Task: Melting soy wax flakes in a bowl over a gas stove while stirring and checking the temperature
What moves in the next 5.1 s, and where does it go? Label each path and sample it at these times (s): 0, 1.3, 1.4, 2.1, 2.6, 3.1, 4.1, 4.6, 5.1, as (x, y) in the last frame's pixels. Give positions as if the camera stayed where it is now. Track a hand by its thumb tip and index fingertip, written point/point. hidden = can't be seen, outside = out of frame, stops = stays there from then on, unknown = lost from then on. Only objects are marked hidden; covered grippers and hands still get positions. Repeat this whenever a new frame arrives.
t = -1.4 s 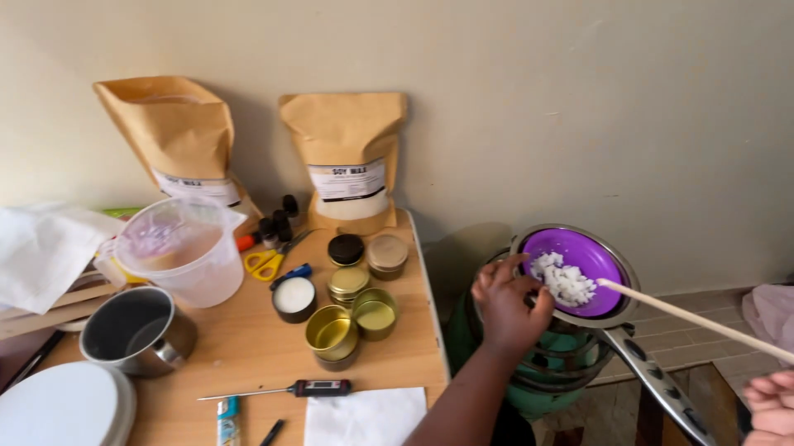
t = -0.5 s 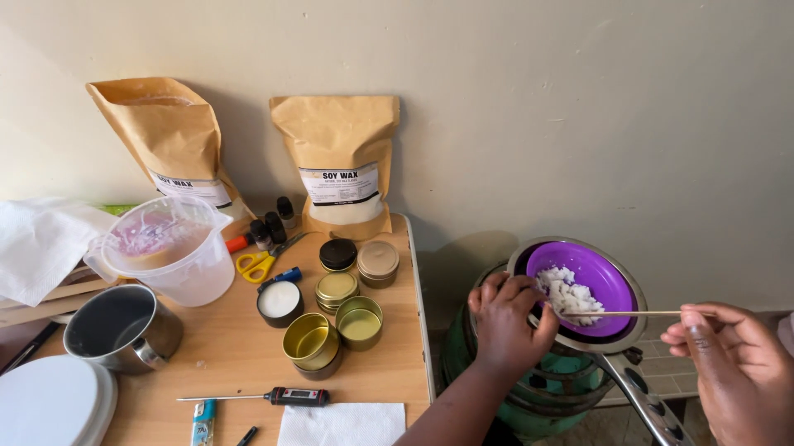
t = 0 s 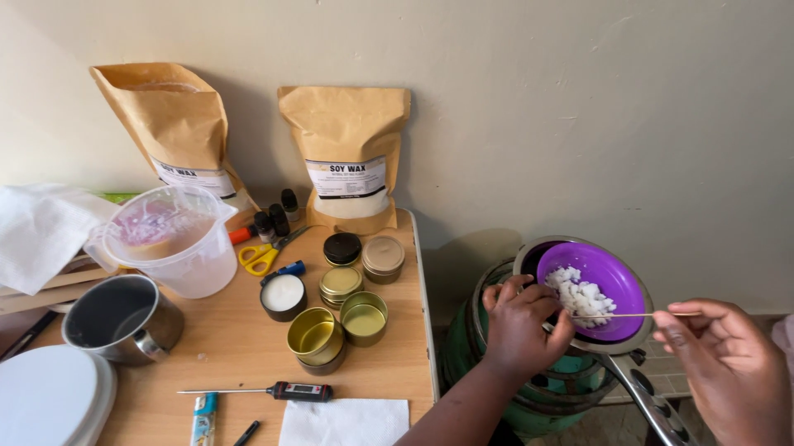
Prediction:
flat wooden stirring stick: (635, 315) (659, 304) (658, 300) (662, 289) (641, 292) (639, 284) (644, 291) (640, 294) (609, 304)
small purple bowl of wax flakes: (591, 291) (570, 278) (570, 278) (570, 281) (564, 286) stops
left hand: (568, 315)/(561, 305) (553, 304)/(551, 304) (550, 301)/(550, 303) (525, 287)/(543, 298) (513, 282)/(532, 284) (514, 281)/(530, 283) (524, 292)/(498, 260) stops
right hand: (660, 324)/(671, 312) (687, 307)/(677, 305) (683, 302)/(673, 302) (695, 292)/(685, 287) (689, 294)/(665, 281) (693, 292)/(666, 273) (690, 293)/(665, 280) (697, 294)/(669, 281) (653, 302)/(630, 292)

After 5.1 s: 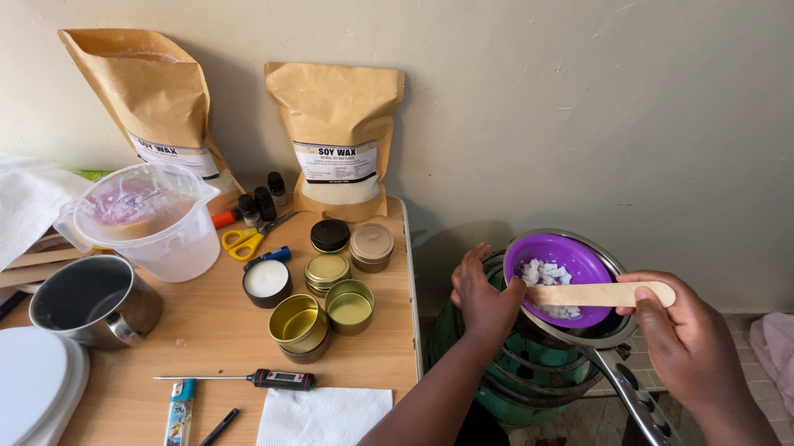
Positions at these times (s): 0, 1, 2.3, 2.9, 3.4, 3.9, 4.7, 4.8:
flat wooden stirring stick: (600, 295) (594, 295) (658, 292) (634, 288) (642, 275) (603, 279) (605, 285) (611, 287)
right hand: (645, 293)/(622, 283) (631, 295)/(613, 285) (701, 293)/(684, 278) (673, 288)/(653, 278) (686, 276)/(669, 266) (637, 281)/(618, 273) (653, 278)/(628, 273) (661, 279)/(636, 275)

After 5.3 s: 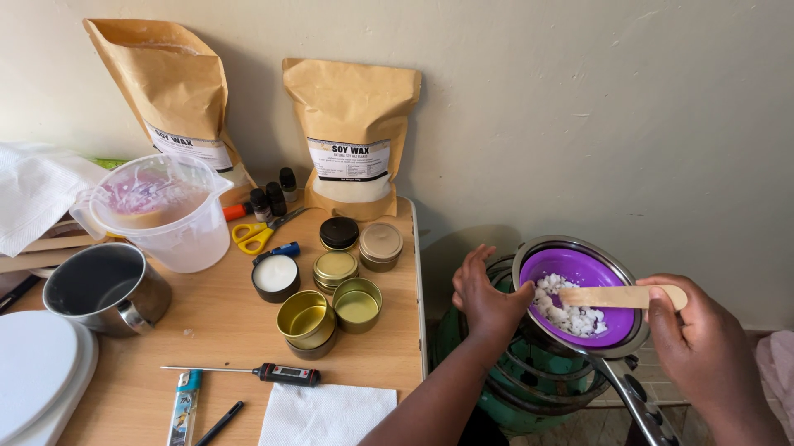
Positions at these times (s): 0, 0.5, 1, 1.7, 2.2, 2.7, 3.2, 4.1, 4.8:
flat wooden stirring stick: (623, 297) (634, 310) (641, 304) (645, 301) (639, 291) (618, 285) (609, 289) (645, 313) (642, 357)
small purple bowl of wax flakes: (576, 296) (574, 294) (570, 285) (565, 287) (566, 279) (569, 282) (570, 287) (585, 302) (585, 302)
left hand: (530, 287)/(496, 253) (529, 285)/(496, 254) (530, 286)/(497, 254) (528, 285)/(497, 254) (528, 284)/(496, 253) (530, 286)/(496, 253) (528, 286)/(495, 253) (522, 262)/(504, 243) outside
right hand: (659, 295)/(643, 288) (678, 306)/(659, 297) (683, 299)/(665, 291) (683, 295)/(663, 289) (694, 288)/(673, 279) (651, 290)/(638, 279) (648, 290)/(635, 279) (694, 321)/(671, 305) (674, 374)/(655, 349)

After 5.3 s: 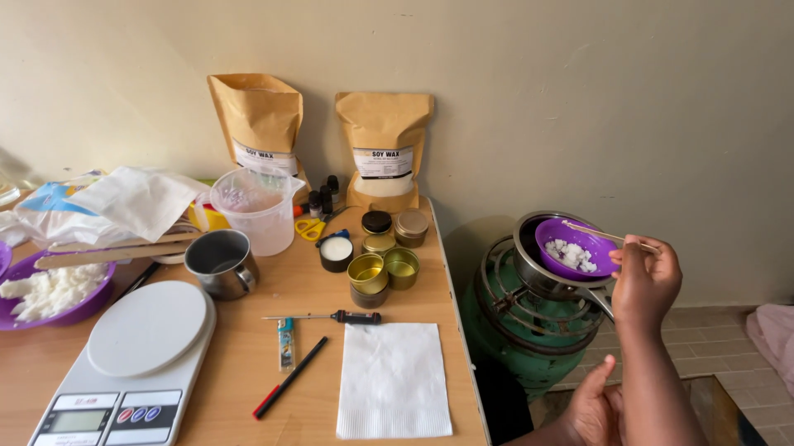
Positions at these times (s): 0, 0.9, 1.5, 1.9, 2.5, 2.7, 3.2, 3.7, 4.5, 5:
flat wooden stirring stick: (610, 237) (612, 261) (602, 256) (605, 246) (587, 244) (598, 244) (611, 244) (611, 248) (594, 251) (595, 252)
small purple bowl of wax flakes: (577, 249) (581, 243) (566, 238) stops
left hand: (612, 357)/(652, 396) (554, 250)/(517, 237) (540, 244)/(499, 229) (533, 244)/(492, 231) stops
right hand: (631, 242)/(630, 241) (636, 263)/(629, 262) (622, 257)/(616, 256) (629, 245)/(624, 245) (608, 243)/(605, 243) (616, 243)/(615, 243) (635, 244)/(627, 250) (633, 248)/(624, 249) (620, 252)/(614, 248) (620, 253)/(612, 252)

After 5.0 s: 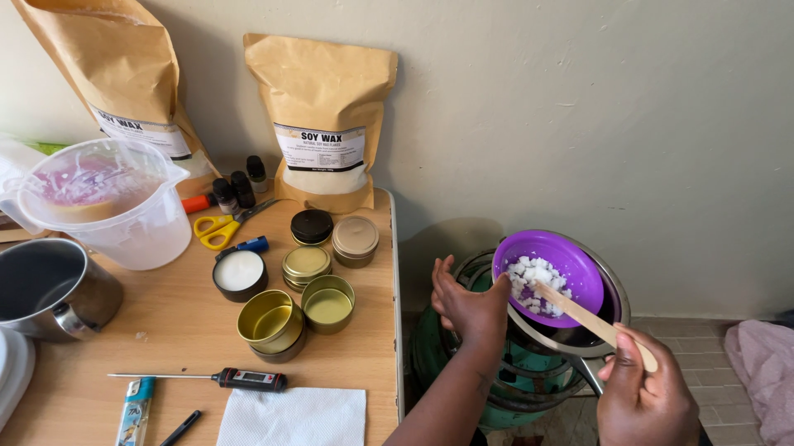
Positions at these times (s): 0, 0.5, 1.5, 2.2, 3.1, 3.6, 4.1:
flat wooden stirring stick: (594, 323) (570, 323) (621, 331) (592, 330) (634, 323) (599, 306) (580, 311)
right hand: (631, 336)/(619, 326) (603, 334)/(595, 320) (661, 346)/(650, 328) (623, 344)/(606, 331) (673, 339)/(659, 321) (632, 321)/(618, 302) (630, 326)/(611, 307)

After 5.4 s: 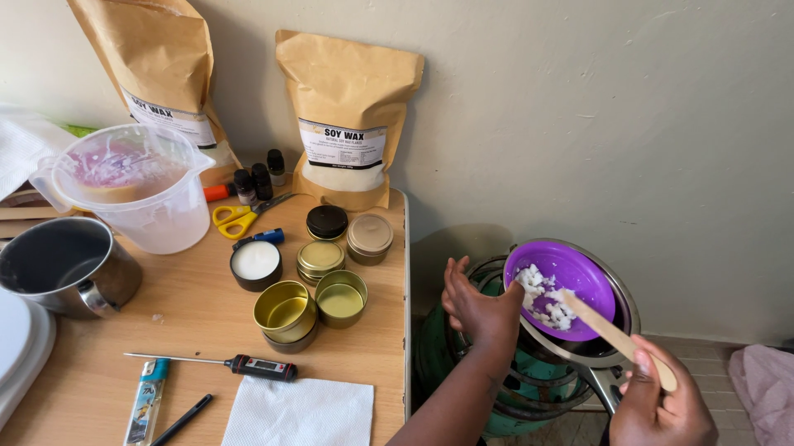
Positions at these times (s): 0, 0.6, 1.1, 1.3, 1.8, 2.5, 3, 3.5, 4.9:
flat wooden stirring stick: (617, 337) (598, 346) (583, 379) stops
small purple bowl of wax flakes: (561, 290) (571, 290) (577, 298) stops
left hand: (517, 286)/(470, 262) (535, 284)/(475, 260) (557, 325)/(526, 290) (570, 394)/(541, 342) (417, 445)/outside outside (223, 424)/(256, 414) (314, 436)/(317, 419) outside/(285, 421)
right hand: (646, 360)/(635, 339) (596, 380)/(629, 359) (607, 417)/(658, 396) outside outside outside outside outside outside/(302, 441)

